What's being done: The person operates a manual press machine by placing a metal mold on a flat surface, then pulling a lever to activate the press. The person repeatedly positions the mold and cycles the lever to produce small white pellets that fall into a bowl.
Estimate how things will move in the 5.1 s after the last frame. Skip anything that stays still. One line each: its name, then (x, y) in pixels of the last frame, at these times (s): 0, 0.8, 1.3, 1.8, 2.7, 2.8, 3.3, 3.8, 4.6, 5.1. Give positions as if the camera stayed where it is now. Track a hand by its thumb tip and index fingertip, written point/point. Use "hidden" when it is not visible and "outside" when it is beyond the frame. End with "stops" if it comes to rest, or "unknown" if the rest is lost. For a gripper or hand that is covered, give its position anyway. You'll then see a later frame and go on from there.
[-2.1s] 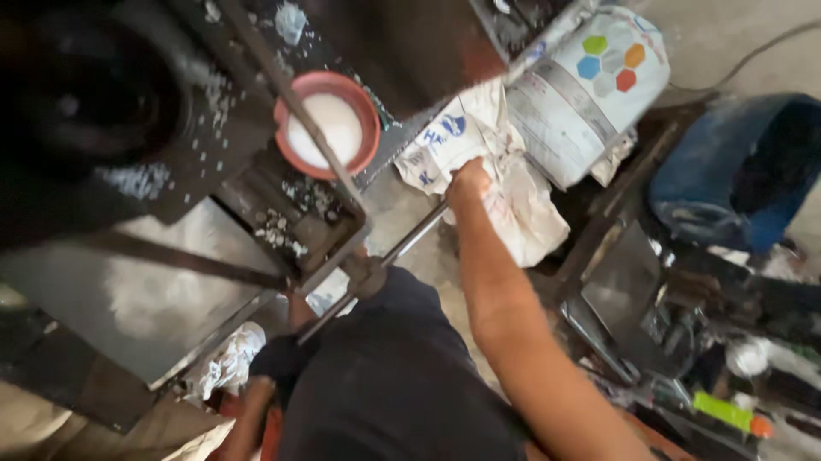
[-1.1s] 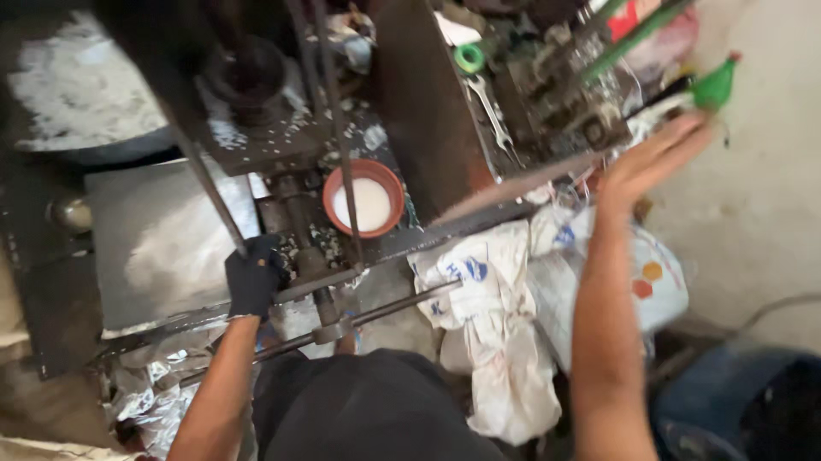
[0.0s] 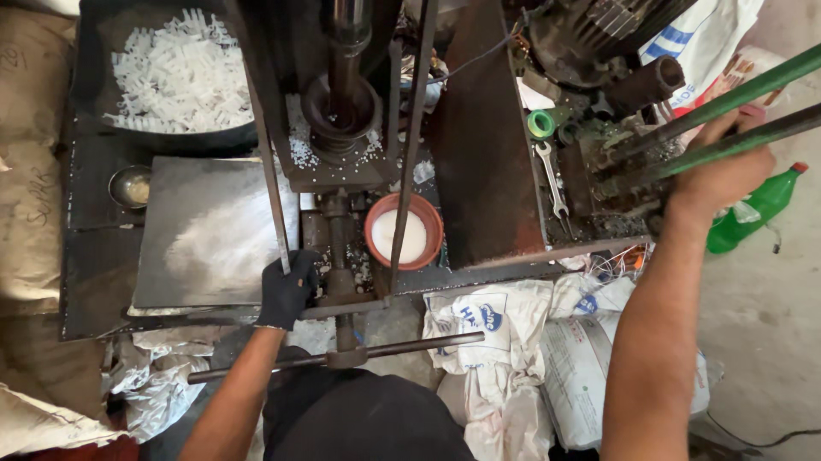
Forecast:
black-handled control lever: (712, 156) (711, 165) (719, 236) (716, 239) (726, 212) stops
handful of white plastic pellets: hidden hidden hidden hidden hidden hidden hidden (409, 223) (410, 90) hidden
left hand: (310, 255)/(319, 261) (306, 253)/(316, 257) (304, 254)/(313, 261) (304, 253)/(310, 262) (302, 254)/(310, 257) (300, 252)/(310, 253) (299, 249)/(307, 247) (302, 251)/(309, 254) (308, 257)/(311, 260) (307, 260)/(310, 272)
right hand: (734, 115)/(724, 127) (746, 112)/(731, 131) (737, 223)/(731, 236) (751, 222)/(740, 241) (607, 225)/(644, 215) (450, 222)/(458, 208) (380, 227)/(380, 221) (412, 203)/(410, 214) (435, 48)/(410, 71) (419, 31)/(396, 36)

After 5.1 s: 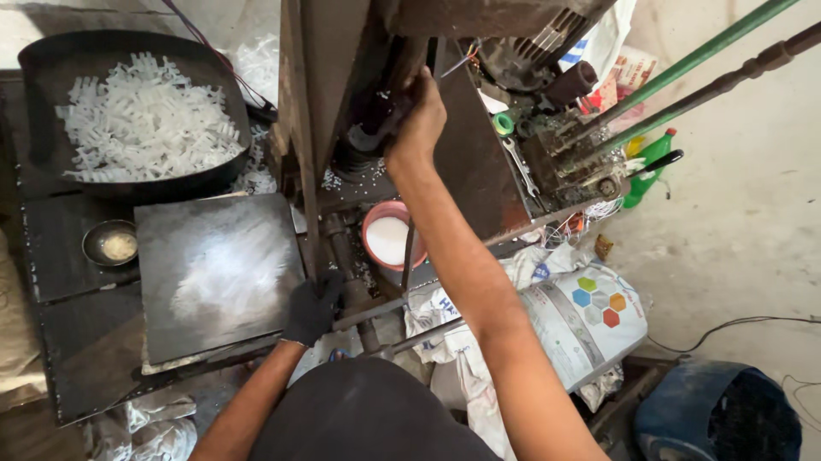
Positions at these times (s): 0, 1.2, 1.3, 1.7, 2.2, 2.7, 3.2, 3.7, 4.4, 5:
steel T-bar vise handle: (382, 353) (382, 353) (382, 353) (382, 353) (366, 366) (375, 358) (368, 360) stops
metal mold half with guide pins: (312, 231) (312, 231) (312, 231) (312, 231) (312, 231) hidden hidden hidden hidden (229, 245)
left hand: (340, 278)/(340, 290) (326, 288)/(327, 285) (324, 291)/(324, 288) (322, 304)/(309, 296) (292, 417)/(271, 416) (292, 381)/(283, 381) (255, 369)/(265, 354) (242, 318)/(249, 313) (312, 219)/(300, 202) (228, 260)/(199, 235)
right hand: (429, 73)/(411, 78) (421, 237)/(412, 221) (408, 244)/(401, 233) (427, 269)/(427, 263) (483, 292)/(477, 305) (515, 293)/(503, 312) (205, 418)/(211, 411) (282, 315)/(276, 307) (350, 204)/(344, 206) (352, 230)/(351, 223)

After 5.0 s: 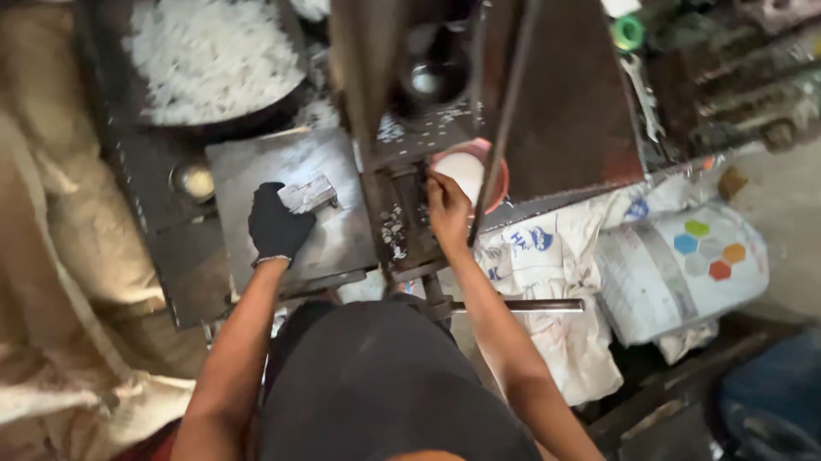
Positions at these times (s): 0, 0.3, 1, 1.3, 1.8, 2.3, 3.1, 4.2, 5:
metal mold half with guide pins: (308, 195) (275, 219) (286, 218) (286, 218) (286, 218) (286, 218) (302, 234) (316, 232) (283, 223)
left hand: (308, 210)/(280, 185) (268, 244)/(241, 229) (275, 286)/(271, 260) (320, 264)/(304, 237) (367, 181)/(357, 170) (328, 192)/(322, 171) (294, 206)/(308, 204) (310, 262)/(309, 209) (250, 200)/(257, 204)
right hand: (432, 184)/(432, 175) (332, 273)/(328, 263) (289, 262)/(314, 207) (326, 275)/(325, 251) (432, 221)/(440, 218) (445, 221)/(445, 207) (426, 215)/(431, 214) (429, 225)/(432, 222) (296, 232)/(296, 239)

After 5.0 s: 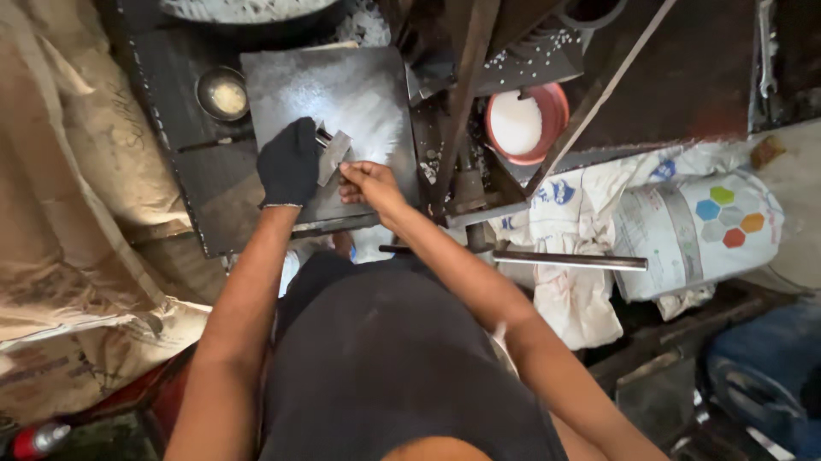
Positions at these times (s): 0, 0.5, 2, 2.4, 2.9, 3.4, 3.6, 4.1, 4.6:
metal mold half with guide pins: (330, 154) (334, 157) (322, 156) (322, 156) (322, 156) (322, 156) (323, 148) (377, 117) (436, 68)
plain metal mold half: hidden hidden hidden (439, 101) (384, 160) (359, 163) (347, 159) (383, 129) (437, 78)
left hand: (308, 123)/(311, 129) (310, 122)/(313, 129) (357, 221)/(350, 213) (454, 119)/(437, 81) (400, 163)/(385, 146) (286, 180)/(276, 159) (324, 171)/(301, 143) (379, 154)/(359, 109) (433, 96)/(407, 70)
right hand: (345, 167)/(343, 174) (364, 184)/(360, 189) (443, 198)/(443, 196) (492, 178)/(494, 182) (463, 200)/(463, 198) (340, 173)/(366, 146) (343, 167)/(357, 147) (502, 177)/(505, 168) (503, 166)/(507, 161)

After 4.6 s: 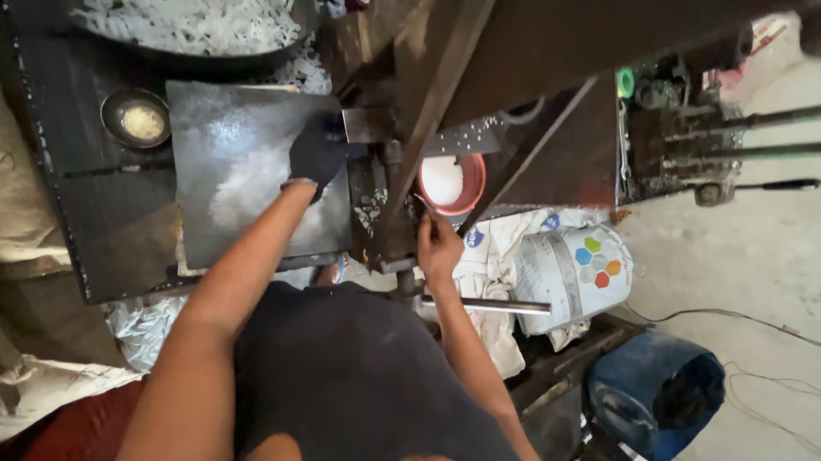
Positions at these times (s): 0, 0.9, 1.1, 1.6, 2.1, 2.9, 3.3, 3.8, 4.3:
steel T-bar vise handle: (413, 300) (413, 300) (413, 317) (396, 312) (405, 303) (450, 307) (441, 317) stops
black-handled control lever: (774, 186) (774, 186) (774, 186) (774, 186) (774, 186) (774, 186) (774, 186) (761, 139) (760, 137)
metal mold half with guide pins: (366, 120) hidden hidden hidden hidden hidden hidden (425, 177) (425, 177)
left hand: (363, 150)/(338, 123) (334, 158)/(340, 157) (289, 219)/(294, 220) (323, 294)/(328, 288) (325, 329)/(306, 325) (395, 254)/(384, 226) (410, 228)/(415, 227) (402, 225)/(407, 231) (404, 229)/(407, 233)
right hand: (428, 216)/(431, 211) (435, 232)/(438, 230) (445, 308)/(448, 310) (433, 286)/(408, 289) (531, 266)/(510, 265) (538, 251)/(524, 256) outside (819, 123)/(815, 126) outside/(812, 126)

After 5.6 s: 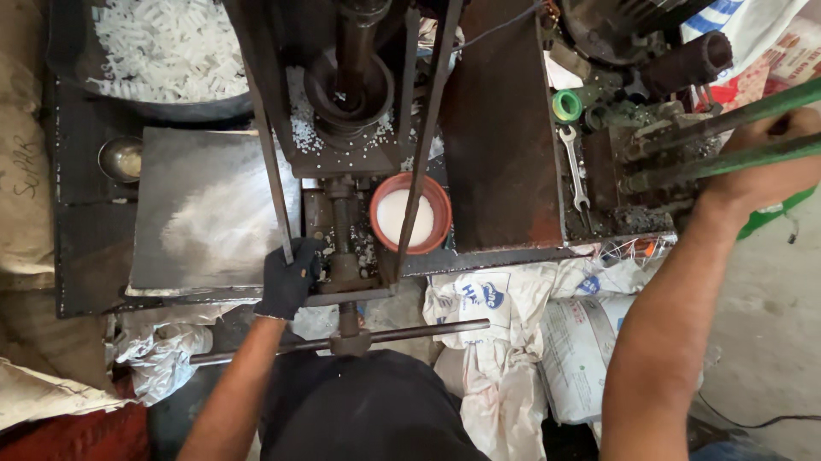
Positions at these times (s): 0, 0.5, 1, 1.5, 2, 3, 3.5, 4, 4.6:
black-handled control lever: (744, 163) (750, 199) (745, 222) (739, 201) (739, 201) (739, 201) hidden hidden hidden
metal mold half with guide pins: (310, 183) (310, 183) hidden hidden hidden hidden hidden (275, 148) (195, 196)
left hand: (313, 242)/(323, 248) (309, 234)/(318, 238) (273, 336)/(268, 322) (256, 363)/(251, 352) (269, 340)/(261, 339) (216, 243)/(222, 248) (323, 171)/(306, 146) (281, 170)/(261, 140) (201, 223)/(167, 192)
right hand: (777, 115)/(767, 135) (768, 178)/(761, 193) (794, 207)/(769, 230) (503, 303)/(484, 303) (519, 304)/(499, 316) (251, 275)/(250, 277) (372, 165)/(364, 166) (347, 169)/(344, 166) (345, 163)/(350, 162)

